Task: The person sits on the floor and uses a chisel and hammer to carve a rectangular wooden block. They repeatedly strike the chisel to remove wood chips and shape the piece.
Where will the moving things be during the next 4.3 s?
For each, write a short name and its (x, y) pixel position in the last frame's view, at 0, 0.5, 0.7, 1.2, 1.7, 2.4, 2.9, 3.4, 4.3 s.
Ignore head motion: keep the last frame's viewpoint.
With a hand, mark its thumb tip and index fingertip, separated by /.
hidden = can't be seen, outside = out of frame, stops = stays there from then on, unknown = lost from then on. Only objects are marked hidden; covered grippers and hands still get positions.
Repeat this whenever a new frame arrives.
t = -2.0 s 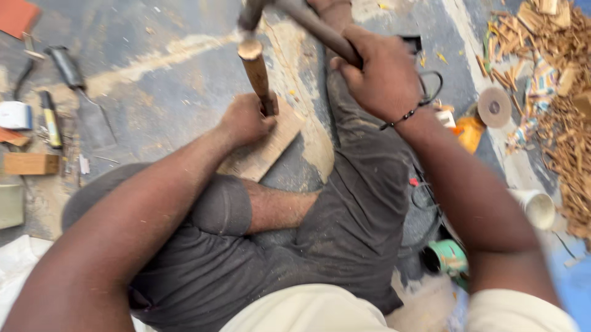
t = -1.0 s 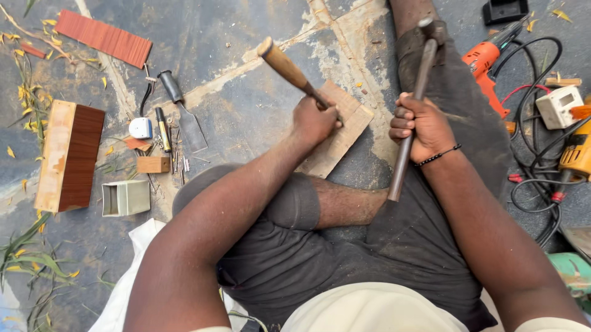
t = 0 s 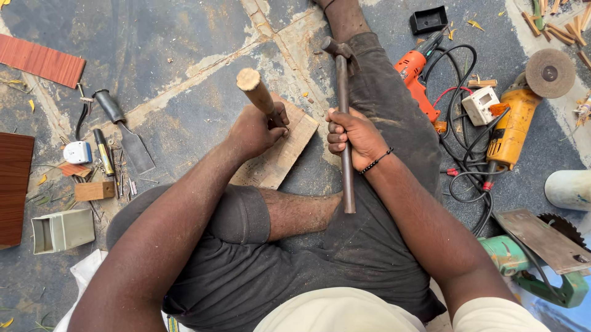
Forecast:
wooden-handled chisel: (262, 100) (246, 88) (248, 83) (266, 107) (294, 94) (291, 99) (280, 86) (271, 102) (239, 100)
left hand: (285, 130)/(282, 125) (283, 119)/(276, 115) (284, 115)/(274, 112) (282, 125)/(274, 114) (306, 127)/(299, 117) (298, 126)/(289, 117) (298, 116)/(284, 108) (281, 129)/(280, 121) (276, 126)/(272, 125)

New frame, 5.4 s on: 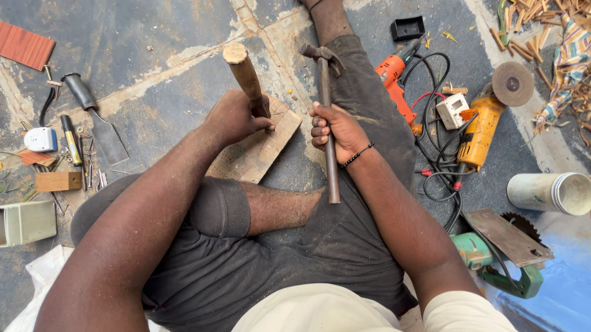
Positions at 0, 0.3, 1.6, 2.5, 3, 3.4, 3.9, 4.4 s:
wooden-handled chisel: (251, 88) (258, 99) (251, 93) (273, 104) (280, 102) (279, 100) (269, 91) (267, 95)
metal claw hammer: (328, 123) (332, 122) (327, 123) (396, 58) (424, 69) (410, 58) (326, 135) (331, 128)
left hand: (272, 127)/(264, 119) (266, 128)/(273, 121) (273, 127)/(271, 122) (269, 124)/(270, 115) (270, 122)/(272, 115) (274, 123)/(275, 113) (278, 121)/(274, 113) (267, 117)/(270, 112)
right hand: (317, 105)/(317, 113) (321, 107)/(322, 115) (314, 106)/(316, 113) (362, 70)/(376, 79) (366, 93)/(375, 95) (392, 70)/(407, 75) (313, 130)/(315, 132) (320, 122)/(321, 128)

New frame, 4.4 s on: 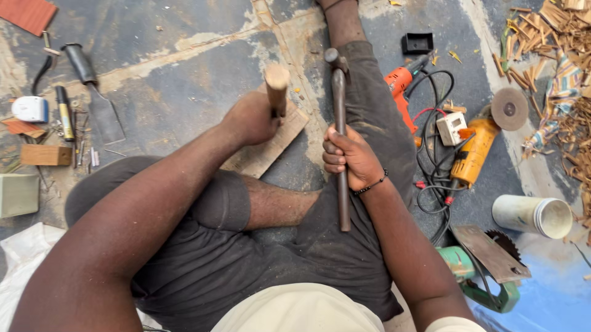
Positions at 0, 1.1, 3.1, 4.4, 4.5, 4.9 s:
wooden-handled chisel: (278, 96) (250, 79) (265, 86) (267, 81) (271, 75) (262, 77)
metal claw hammer: (341, 138) (340, 134) (354, 63) (347, 114) stops
left hand: (275, 118)/(278, 114) (273, 112)/(271, 109) (278, 113)/(276, 110) (284, 99)/(284, 102) (288, 106)/(287, 101) (275, 104)/(269, 99)
right hand: (331, 132)/(331, 138) (329, 129)/(330, 136) (357, 58)/(359, 62) (339, 106)/(341, 111) stops

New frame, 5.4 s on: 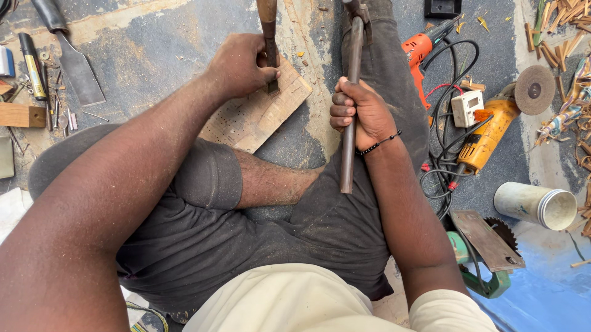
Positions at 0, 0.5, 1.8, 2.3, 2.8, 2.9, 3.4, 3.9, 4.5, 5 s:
wooden-handled chisel: (270, 35) (252, 38) (252, 42) (264, 73) (254, 35) (254, 36) (259, 43) (272, 43) stops
left hand: (276, 71)/(266, 64) (273, 76)/(259, 70) (266, 74)/(270, 69) (264, 96)/(279, 96) (272, 81)/(269, 75) (272, 82)/(269, 75) (272, 85)/(270, 77) (282, 81)/(280, 72) stops
right hand: (343, 80)/(343, 86) (344, 77)/(345, 85) (347, 77)/(345, 86) (349, 78)/(347, 87) (348, 77)/(346, 84) (346, 77)/(344, 85) (349, 76)/(346, 83) (354, 73)/(351, 81) stops

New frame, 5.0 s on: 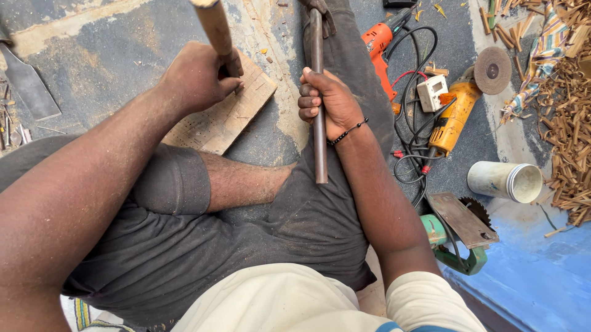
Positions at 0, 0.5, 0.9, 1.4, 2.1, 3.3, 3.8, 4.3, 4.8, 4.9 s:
wooden-handled chisel: (223, 44) (241, 52) (239, 49) (235, 47) (237, 51) (193, 31) (205, 43) (232, 30) (239, 36) (240, 36)
metal claw hammer: (318, 86) (315, 81) (350, 69) (351, 73) (384, 66) (300, 108) stops
left hand: (239, 82)/(235, 76) (245, 88)/(238, 80) (243, 84)/(240, 77) (239, 85)/(234, 74) (232, 86)/(227, 74) (218, 74)/(217, 65) (218, 82)/(224, 75) (224, 82)/(220, 77) stops
right hand: (307, 70)/(307, 79) (298, 77)/(303, 80) (327, 73)/(327, 78) (330, 82)/(331, 89) (361, 72)/(360, 73) (290, 97)/(290, 104) stops

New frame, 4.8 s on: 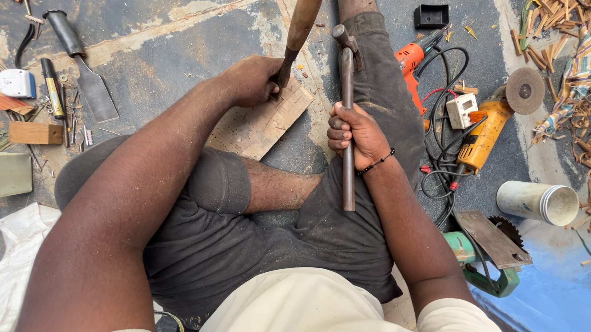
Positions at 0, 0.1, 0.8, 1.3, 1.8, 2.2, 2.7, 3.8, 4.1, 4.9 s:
wooden-handled chisel: (293, 50) (293, 50) (300, 56) (304, 56) (306, 53) (305, 57) (307, 50) (305, 48) (299, 46) (285, 56)
metal claw hammer: (348, 115) (347, 116) (351, 111) (390, 88) (438, 56) (438, 59) (420, 42) (407, 37) (400, 44) (362, 118)
right hand: (339, 105)/(337, 111) (338, 105)/(336, 112) (342, 105)/(341, 109) (378, 83)/(374, 88) (410, 55)/(419, 59) (413, 46)/(425, 55) (405, 66)/(421, 63) (403, 76)/(414, 62) (394, 75)/(413, 69) (355, 103)/(355, 108)

